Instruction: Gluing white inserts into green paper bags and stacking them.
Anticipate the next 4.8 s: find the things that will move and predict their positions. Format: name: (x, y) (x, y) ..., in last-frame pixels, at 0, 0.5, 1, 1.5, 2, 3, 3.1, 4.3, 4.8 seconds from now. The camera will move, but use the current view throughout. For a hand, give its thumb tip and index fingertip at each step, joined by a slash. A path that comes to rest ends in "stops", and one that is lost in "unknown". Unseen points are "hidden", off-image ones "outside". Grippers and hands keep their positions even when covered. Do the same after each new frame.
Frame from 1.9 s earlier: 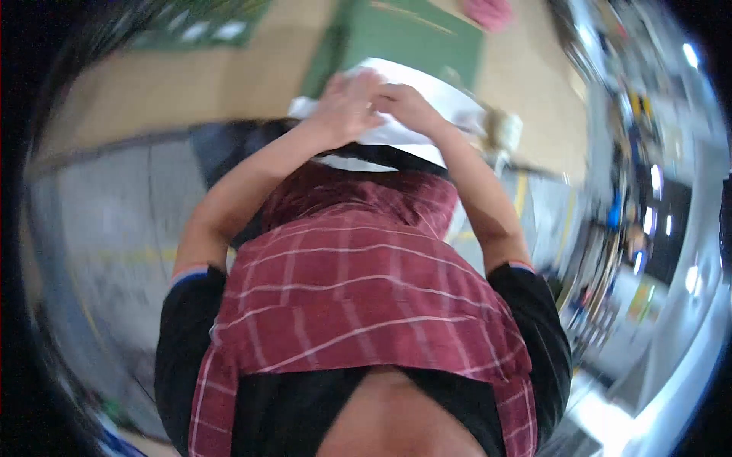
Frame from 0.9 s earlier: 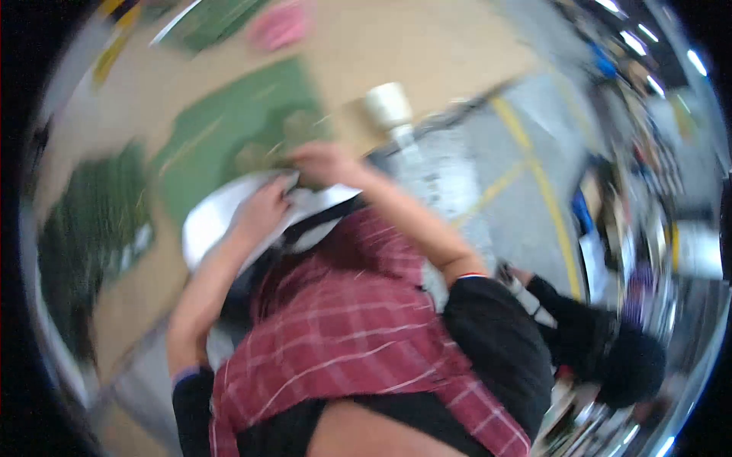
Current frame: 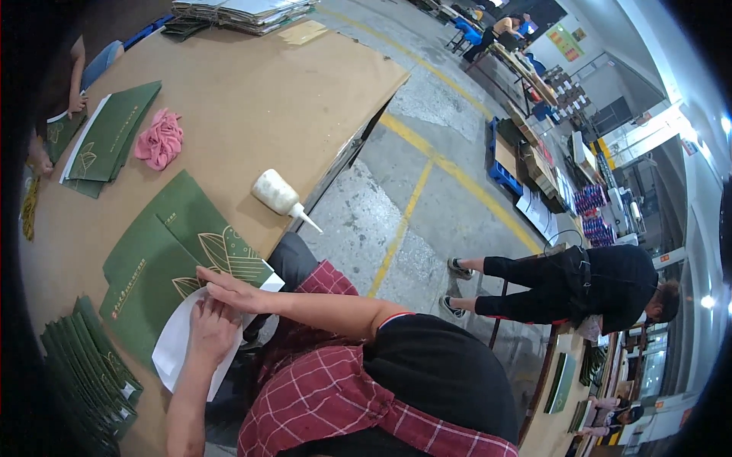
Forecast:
green paper bag with white bottom flaps: (172, 303) (175, 303) (173, 314) (176, 318) (171, 311) (180, 310) (175, 311) (167, 304) (160, 313)
white plastic glue bottle: (278, 194) (278, 194) (278, 194) (278, 194) (278, 194) (278, 194) (278, 194) (175, 298) (164, 336)
left hand: (233, 324)/(231, 304) (218, 373)/(199, 344) (197, 355)/(167, 340) (219, 387)/(201, 372) (191, 361)/(180, 357) (219, 361)/(200, 329) (224, 360)/(203, 325) (168, 352)/(154, 342) (169, 352)/(153, 340)
right hand: (212, 292)/(200, 273) (209, 324)/(197, 290) (229, 321)/(205, 294) (258, 312)/(235, 311) (229, 304)/(231, 292) (234, 323)/(211, 308) (237, 326)/(211, 309) (191, 322)/(176, 300) (172, 352)/(155, 327)

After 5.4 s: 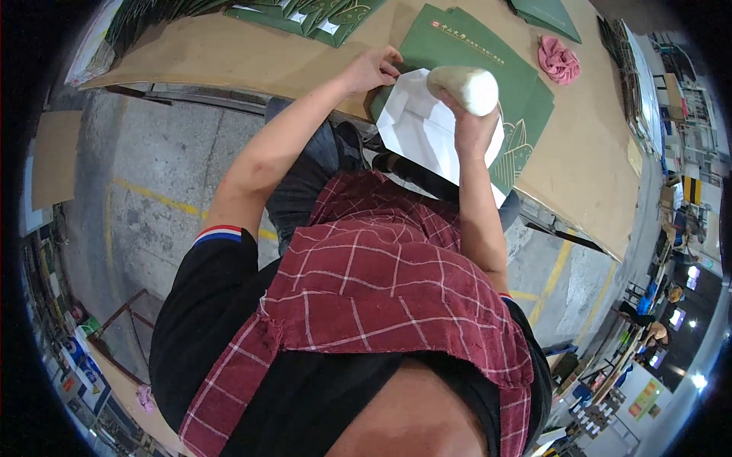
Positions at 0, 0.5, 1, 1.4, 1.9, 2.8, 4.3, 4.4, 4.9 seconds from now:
green paper bag with white bottom flaps: (440, 75) (446, 76) (448, 76) (449, 85) (447, 92) stops
white plastic glue bottle: (462, 88) (455, 105) (447, 106) (451, 117) (462, 137) (503, 180) (513, 199) (508, 199) (524, 199)
right hand: (443, 94)/(467, 77) (440, 110)/(453, 93) (430, 114)/(444, 97) (432, 125)/(448, 107) (443, 144)/(462, 125) (491, 183)/(502, 171) (505, 197)/(518, 190) (501, 196)/(513, 189) (517, 197)/(528, 193)

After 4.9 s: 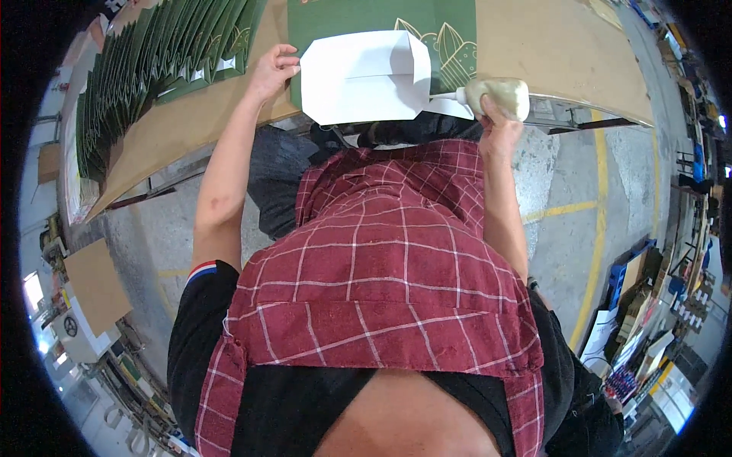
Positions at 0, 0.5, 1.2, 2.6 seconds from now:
white plastic glue bottle: (493, 98) (508, 58) (530, 56) (561, 68)
left hand: (298, 68)/(294, 50) (297, 70)/(295, 51) (298, 73)/(295, 56) (305, 76)/(316, 65)
right hand: (483, 100)/(496, 89) (505, 59)/(513, 50) (528, 57)/(529, 50) (445, 75)/(432, 58)

